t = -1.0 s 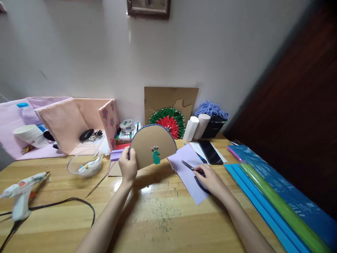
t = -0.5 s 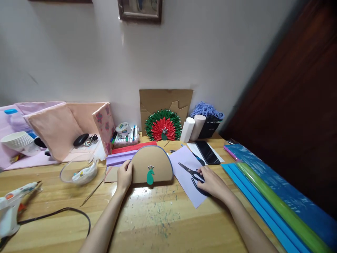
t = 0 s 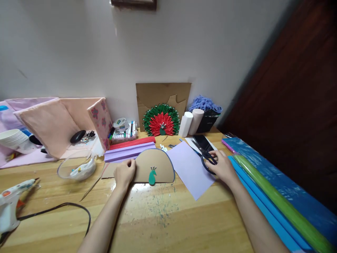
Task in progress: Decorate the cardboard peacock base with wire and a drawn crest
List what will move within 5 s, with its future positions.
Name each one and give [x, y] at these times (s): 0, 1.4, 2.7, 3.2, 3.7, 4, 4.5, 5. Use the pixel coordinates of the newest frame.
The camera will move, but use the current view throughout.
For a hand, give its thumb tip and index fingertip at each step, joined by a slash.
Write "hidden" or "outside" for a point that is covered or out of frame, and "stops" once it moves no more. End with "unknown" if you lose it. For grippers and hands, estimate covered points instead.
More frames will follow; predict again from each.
black scissors: [204, 155] [190, 161] hidden hidden hidden hidden hidden hidden
red crepe paper: [133, 143] [131, 125] [182, 161] [186, 163] [196, 177] [189, 174] [185, 169] [186, 168]
left hand: [133, 159]/[134, 167] [130, 126]/[132, 125] [159, 144]/[162, 148] [160, 149]/[162, 138] [187, 163]/[187, 154] [196, 165]/[190, 157] [180, 150]/[177, 149] [177, 152]/[178, 158]
right hand: [207, 160]/[208, 155] [192, 163]/[192, 158] [199, 156]/[196, 153] [212, 153]/[212, 155] [203, 160]/[206, 158] [195, 169]/[191, 161] [194, 162]/[188, 156] [192, 163]/[191, 152]

